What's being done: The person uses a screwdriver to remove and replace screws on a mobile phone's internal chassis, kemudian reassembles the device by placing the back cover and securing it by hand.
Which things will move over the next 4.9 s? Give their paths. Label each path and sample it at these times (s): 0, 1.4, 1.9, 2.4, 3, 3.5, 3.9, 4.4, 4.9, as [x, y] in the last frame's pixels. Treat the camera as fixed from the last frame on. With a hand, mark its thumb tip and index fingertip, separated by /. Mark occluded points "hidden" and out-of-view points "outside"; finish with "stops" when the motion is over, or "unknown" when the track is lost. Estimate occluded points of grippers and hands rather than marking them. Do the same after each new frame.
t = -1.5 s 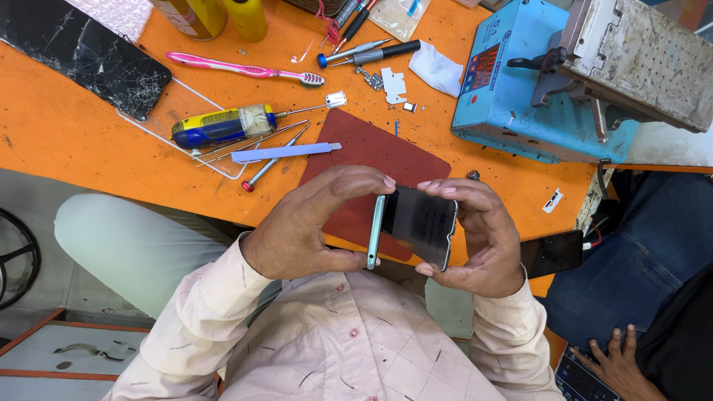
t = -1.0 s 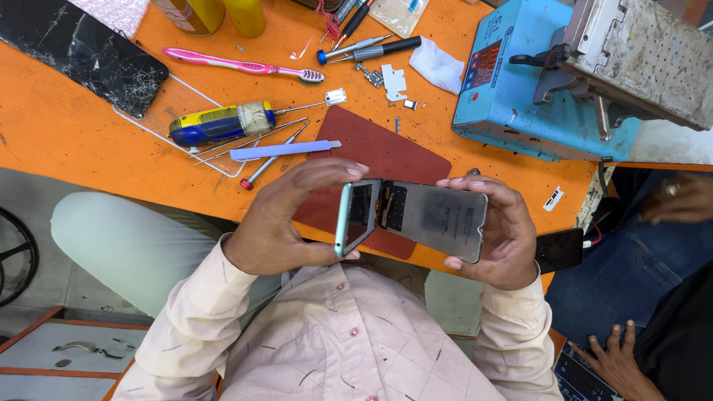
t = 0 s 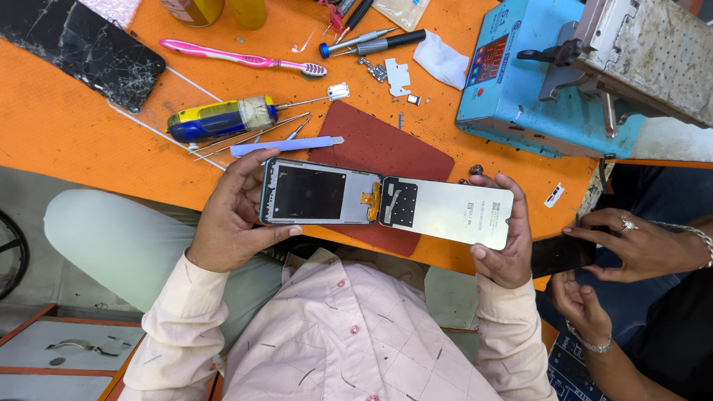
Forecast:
teal smartphone with cracked screen: [354, 198] [387, 196] [389, 197] [392, 197] [363, 200] [379, 196] [380, 197] [375, 201] [367, 202]
left hand: [296, 233]/[275, 153] [338, 227]/[323, 149] [383, 258]/[370, 195] [378, 268]/[368, 234] [345, 239]/[357, 160] [354, 230]/[376, 156] [360, 231]/[374, 167] [341, 230]/[355, 166] [324, 235]/[337, 166]
right hand: [472, 248]/[499, 176] [505, 234]/[521, 187] [501, 237]/[522, 188] [461, 243]/[510, 190] [355, 226]/[375, 162] [411, 239]/[450, 162] [420, 230]/[447, 168] [416, 233]/[460, 183] [417, 243]/[461, 191]

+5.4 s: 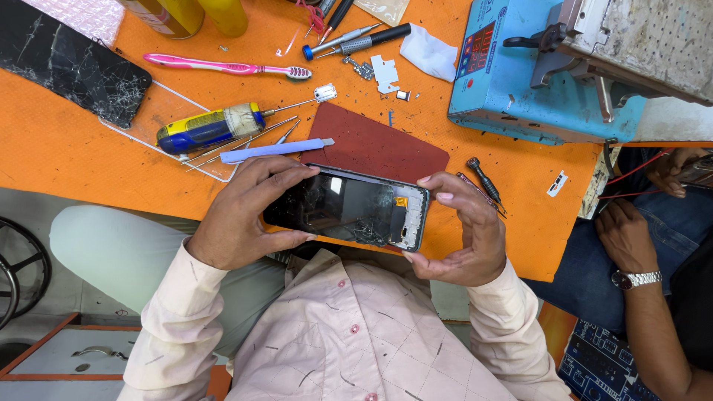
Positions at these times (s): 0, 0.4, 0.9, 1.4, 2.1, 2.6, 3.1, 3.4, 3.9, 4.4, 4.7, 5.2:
teal smartphone with cracked screen: [348, 208] [345, 208] [345, 209] [361, 205] [368, 202] [370, 201] [365, 200] [367, 202] [368, 202] [355, 214] [344, 218] [368, 209]
left hand: [306, 242]/[311, 172] [302, 239]/[308, 170] [305, 241]/[310, 172] [334, 241]/[346, 169] [343, 236]/[352, 169] [340, 232]/[354, 172] [341, 227]/[356, 173] [339, 228]/[357, 176] [346, 232]/[345, 165] [326, 225]/[326, 204] [324, 227]/[328, 206] [337, 228]/[337, 218]
right hand: [403, 253]/[443, 197] [399, 254]/[438, 201] [398, 256]/[441, 202] [410, 251]/[463, 179] [423, 219]/[462, 166] [418, 215]/[450, 167] [418, 216]/[445, 169] [415, 209]/[424, 174] [415, 208]/[416, 189] [387, 227]/[393, 206] [366, 223]/[373, 208] [392, 217]/[395, 204]

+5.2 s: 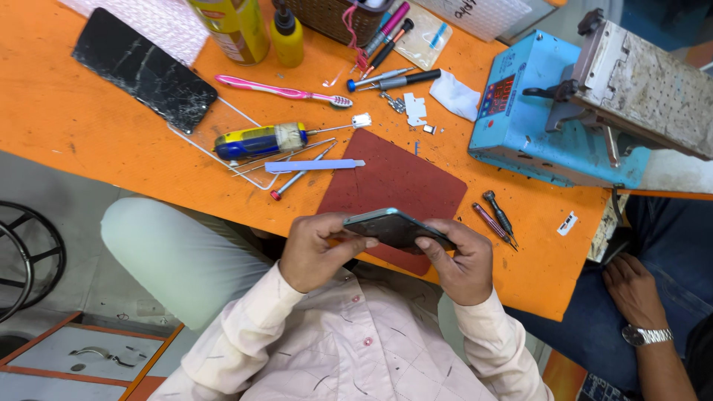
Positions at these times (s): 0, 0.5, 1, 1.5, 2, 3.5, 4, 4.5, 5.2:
teal smartphone with cracked screen: [397, 229] [398, 234] [396, 230] [400, 216] [410, 220] [444, 212] [396, 238] [338, 209] [399, 259]
left hand: [368, 244]/[369, 235] [376, 251]/[365, 246] [365, 241]/[358, 232] outside outside [357, 233]/[371, 212] [370, 248]/[372, 233] [323, 219]/[323, 212] [376, 261]/[390, 242]
right hand: [419, 239]/[421, 229] [413, 240]/[414, 224] [406, 233]/[402, 219] [407, 217]/[405, 207] [419, 222]/[418, 210] [456, 236]/[465, 212] [408, 251]/[428, 223] [372, 235]/[372, 227] [403, 247]/[396, 234]

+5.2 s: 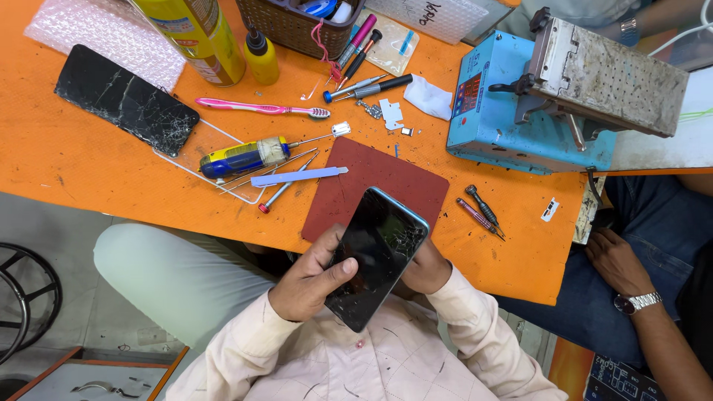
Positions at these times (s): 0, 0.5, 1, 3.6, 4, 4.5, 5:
teal smartphone with cracked screen: [374, 257] [366, 250] [342, 220] hidden hidden hidden hidden
cracked display panel with pink backing: [127, 100] [127, 100] [127, 100] [127, 100] [141, 106] [117, 116] [352, 214]
left hand: [352, 262]/[364, 242] [358, 263]/[350, 243] [332, 227]/[342, 214] outside [92, 93]/[107, 47] [86, 106]/[81, 100] [339, 243]/[343, 227]
right hand: [381, 247]/[374, 235] [480, 224]/[412, 208] [486, 316]/[432, 230] [422, 223]/[404, 202] [422, 222]/[404, 203] [429, 221]/[412, 200] [474, 233]/[454, 215]

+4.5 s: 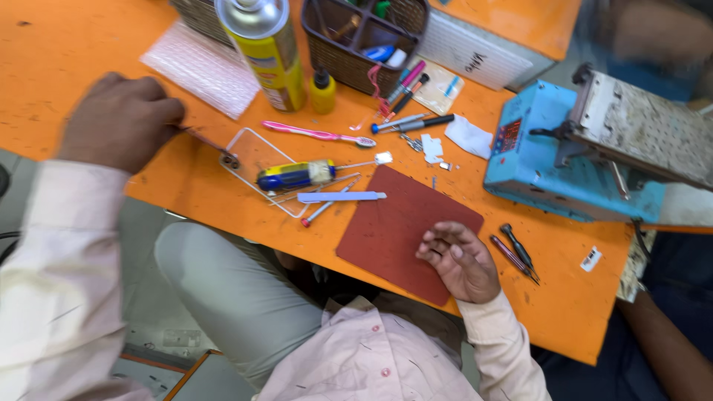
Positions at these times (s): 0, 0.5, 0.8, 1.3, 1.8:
cracked display panel with pink backing: [192, 134] [385, 236] [387, 255] [397, 256] [408, 259]
left hand: [176, 124]/[173, 119] [369, 258]/[375, 243] [365, 278]/[358, 254] [362, 290]/[364, 241] [363, 286]/[383, 230]
right hand: [455, 249]/[440, 228] [500, 265]/[481, 246] [470, 273]/[473, 263] [426, 289]/[414, 234] [434, 289]/[424, 234]

